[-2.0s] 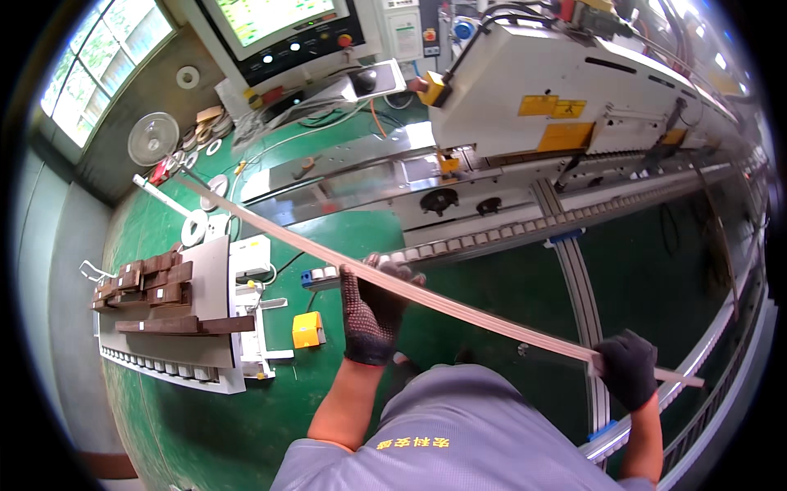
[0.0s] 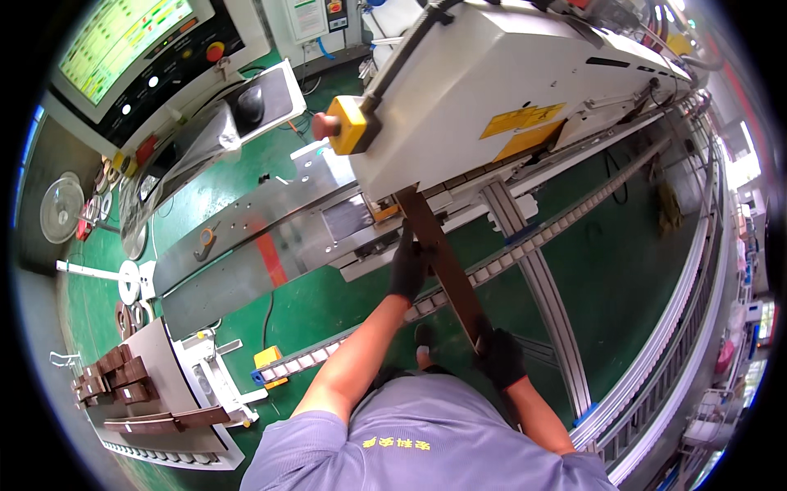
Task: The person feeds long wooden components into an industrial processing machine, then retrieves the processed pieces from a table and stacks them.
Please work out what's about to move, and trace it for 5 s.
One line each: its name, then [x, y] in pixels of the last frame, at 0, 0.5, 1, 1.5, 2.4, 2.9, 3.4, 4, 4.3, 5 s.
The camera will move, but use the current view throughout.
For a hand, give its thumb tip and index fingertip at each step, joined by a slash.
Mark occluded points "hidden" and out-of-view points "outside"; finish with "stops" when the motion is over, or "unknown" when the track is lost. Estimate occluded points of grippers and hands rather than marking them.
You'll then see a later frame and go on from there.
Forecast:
long brown wooden board: [457, 288] [525, 258] [551, 252] hidden hidden hidden hidden hidden hidden hidden
long brown wooden board: [138, 423] [138, 423] [146, 435] [151, 430] outside outside outside [179, 490] [220, 445] [242, 447]
small flat scraper: hidden hidden hidden hidden [230, 449] outside outside hidden hidden hidden
left hand: [432, 250]/[406, 219] [488, 217]/[478, 199] [190, 392]/[186, 418] [189, 411]/[196, 426] outside unknown
right hand: [476, 352]/[481, 326] [531, 307]/[537, 280] [472, 340]/[460, 332] [387, 350]/[367, 341] [247, 448]/[226, 452] unknown

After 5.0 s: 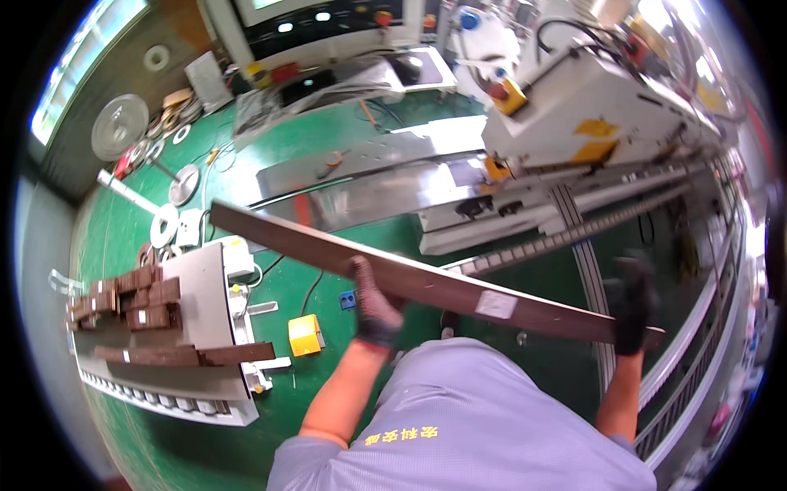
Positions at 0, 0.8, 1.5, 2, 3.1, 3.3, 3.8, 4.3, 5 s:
long brown wooden board: [424, 285] [496, 264] [537, 256] [587, 253] hidden hidden hidden hidden hidden
long brown wooden board: [145, 356] [145, 356] [145, 356] [145, 356] [164, 374] [187, 390] [208, 477] [186, 474] [183, 433]
small flat scraper: hidden hidden hidden hidden hidden hidden [270, 378] [233, 458] [237, 400]
left hand: [352, 263]/[380, 255] [481, 222]/[462, 193] [523, 220]/[501, 192] [554, 204]/[546, 188] [227, 364]/[229, 375] [283, 376]/[282, 388] outside [237, 482]/outside [260, 444]/[234, 434]
right hand: [609, 287]/[625, 267] [514, 348]/[521, 317] [554, 332]/[558, 315] [591, 305]/[597, 276] [458, 304]/[447, 290] [417, 299]/[412, 289] [289, 377]/[248, 384] [237, 463]/[177, 476] [262, 435]/[188, 394]

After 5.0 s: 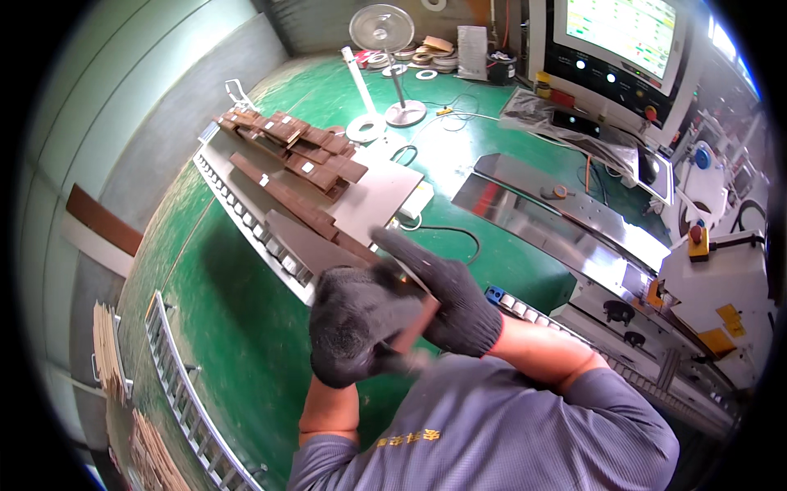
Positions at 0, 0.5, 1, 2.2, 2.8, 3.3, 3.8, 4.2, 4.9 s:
long brown wooden board: [322, 255] [407, 305] [552, 370] [623, 326] [643, 348] [670, 375] [671, 397] [691, 370] hidden
long brown wooden board: [280, 194] [280, 194] [280, 194] [280, 194] [280, 194] [280, 194] [280, 194] [281, 202] [300, 262]
left hand: [398, 319]/[379, 295] [343, 274]/[359, 267] [540, 342]/[547, 344] [605, 329]/[608, 295] [621, 342]/[623, 309] [650, 360]/[652, 326] [660, 324]/[664, 311] [364, 229]/[334, 238] [376, 324]/[366, 329]
right hand: [390, 316]/[379, 236] [645, 363]/[650, 340] unknown

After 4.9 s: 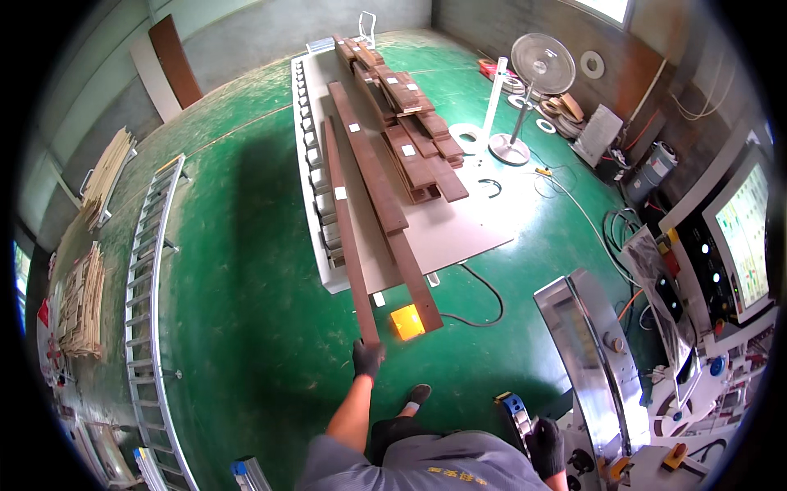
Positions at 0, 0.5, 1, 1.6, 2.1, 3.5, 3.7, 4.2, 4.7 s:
long brown wooden board: [348, 233] [348, 280] [406, 286] [445, 287] [547, 367] [505, 337] [507, 337] [519, 382] [501, 352]
small flat scraper: hidden [448, 387] [519, 427] [571, 374] [638, 423] hidden hidden outside outside
left hand: [382, 341]/[370, 339] [383, 397]/[346, 385] [518, 451]/[502, 455] [535, 417]/[536, 406] [378, 259]/[377, 245] [469, 276]/[470, 275] [475, 287]/[475, 284] [545, 470]/[566, 462] outside
right hand: [532, 434]/[537, 422] [451, 389]/[448, 350] [486, 429]/[531, 405] [516, 404]/[596, 329] [591, 440]/[645, 386] outside outside/[600, 486] outside [538, 490]/[603, 474]

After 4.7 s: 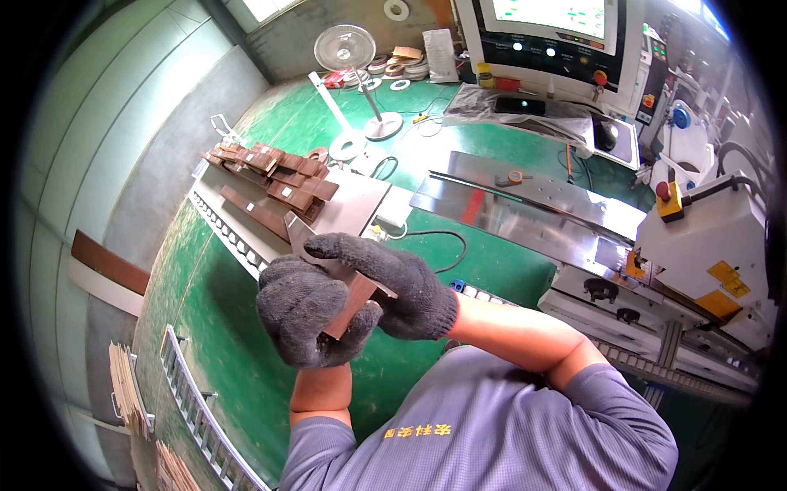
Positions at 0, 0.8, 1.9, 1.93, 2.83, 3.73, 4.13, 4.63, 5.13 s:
long brown wooden board: [314, 245] [376, 252] [584, 318] [589, 330] [591, 349] [645, 389] [680, 394] hidden hidden
long brown wooden board: [256, 212] [256, 212] [256, 212] [256, 212] [256, 212] [256, 212] [256, 212] [271, 216] [269, 238]
small flat scraper: [382, 288] [477, 266] hidden hidden hidden hidden hidden hidden hidden
left hand: [383, 301]/[344, 298] [458, 333]/[438, 298] [586, 313]/[587, 333] [591, 324]/[590, 344] [598, 320]/[603, 283] [659, 346]/[660, 308] [548, 235]/[541, 220] [329, 236]/[300, 252] [325, 273]/[300, 283]
right hand: [357, 303]/[326, 245] [451, 321]/[452, 243] [612, 435]/[635, 413] [593, 415]/[616, 390] [553, 413]/[572, 396] [621, 429]/[629, 429] [631, 431]/[640, 420] [563, 390]/[569, 376] [530, 360]/[532, 354]

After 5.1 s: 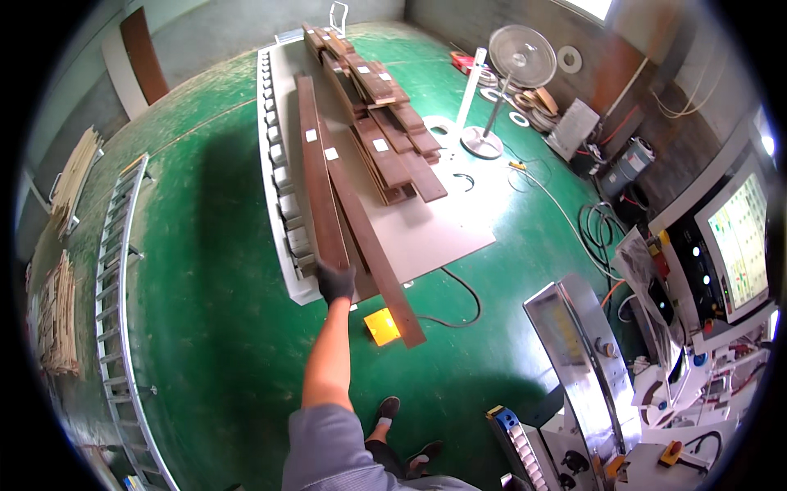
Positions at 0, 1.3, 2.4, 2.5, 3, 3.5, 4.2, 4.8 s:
long brown wooden board: [317, 178] hidden outside outside outside outside outside outside
right hand: outside/[507, 489] outside outside outside outside outside outside outside

